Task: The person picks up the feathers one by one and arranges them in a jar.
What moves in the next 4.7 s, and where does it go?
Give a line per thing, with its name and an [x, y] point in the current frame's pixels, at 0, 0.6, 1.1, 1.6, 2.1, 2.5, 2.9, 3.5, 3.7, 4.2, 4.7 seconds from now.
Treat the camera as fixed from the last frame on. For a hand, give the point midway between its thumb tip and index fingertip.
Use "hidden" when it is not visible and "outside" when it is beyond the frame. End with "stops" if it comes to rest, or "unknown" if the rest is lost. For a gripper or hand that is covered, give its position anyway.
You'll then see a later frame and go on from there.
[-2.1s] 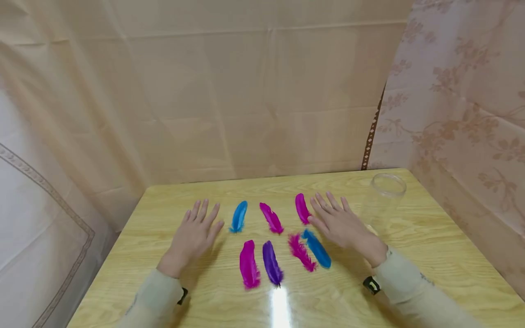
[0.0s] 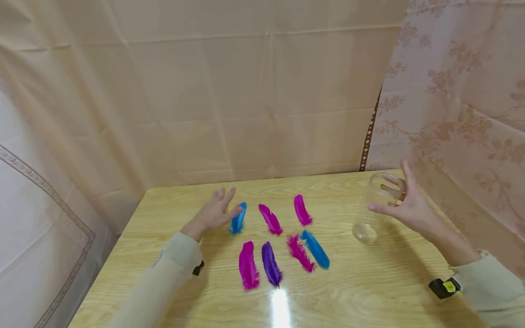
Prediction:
blue feather: [239, 219] [239, 219] [239, 219] [240, 216] [241, 219] [243, 219] [242, 219] [242, 220] [242, 219] [249, 215] [265, 211]
left hand: [238, 198] [241, 207] [244, 213] [244, 213] [244, 215] [245, 215] [245, 216] [247, 216] [247, 213] [253, 208] [269, 204]
right hand: [389, 181] [364, 194] [362, 198] [362, 201] stops

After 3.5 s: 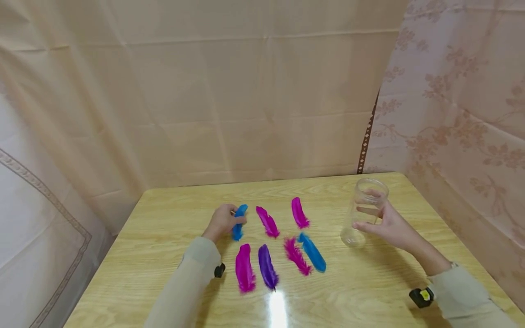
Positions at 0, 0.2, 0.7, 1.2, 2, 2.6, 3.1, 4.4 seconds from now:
blue feather: [239, 222] [239, 221] [246, 217] [262, 213] [286, 211] [303, 208] [326, 194] [360, 174]
left hand: [244, 218] [244, 215] [250, 210] [266, 206] [291, 201] [306, 199] [326, 185] [359, 164]

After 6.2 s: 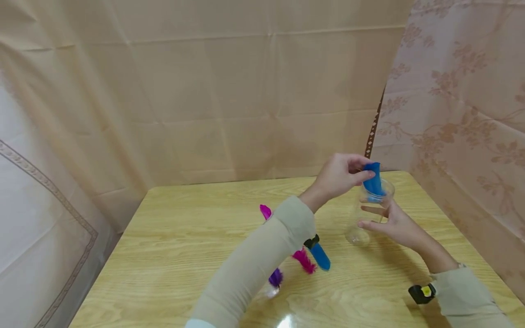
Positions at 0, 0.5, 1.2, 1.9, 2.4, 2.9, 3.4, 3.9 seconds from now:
blue feather: [372, 180] [373, 183] [360, 226] stops
left hand: [375, 171] [378, 173] [378, 174] [373, 175] [347, 168] [322, 164] [293, 172] [274, 190]

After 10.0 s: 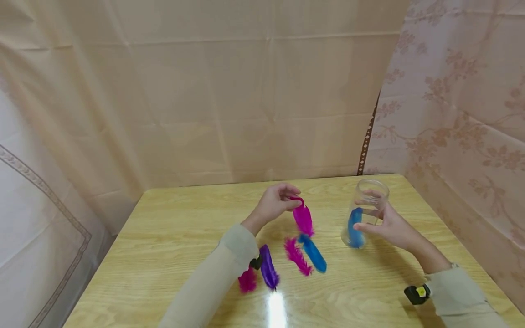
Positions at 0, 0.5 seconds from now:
magenta feather: [304, 217] [319, 216]
left hand: [302, 199] [316, 196]

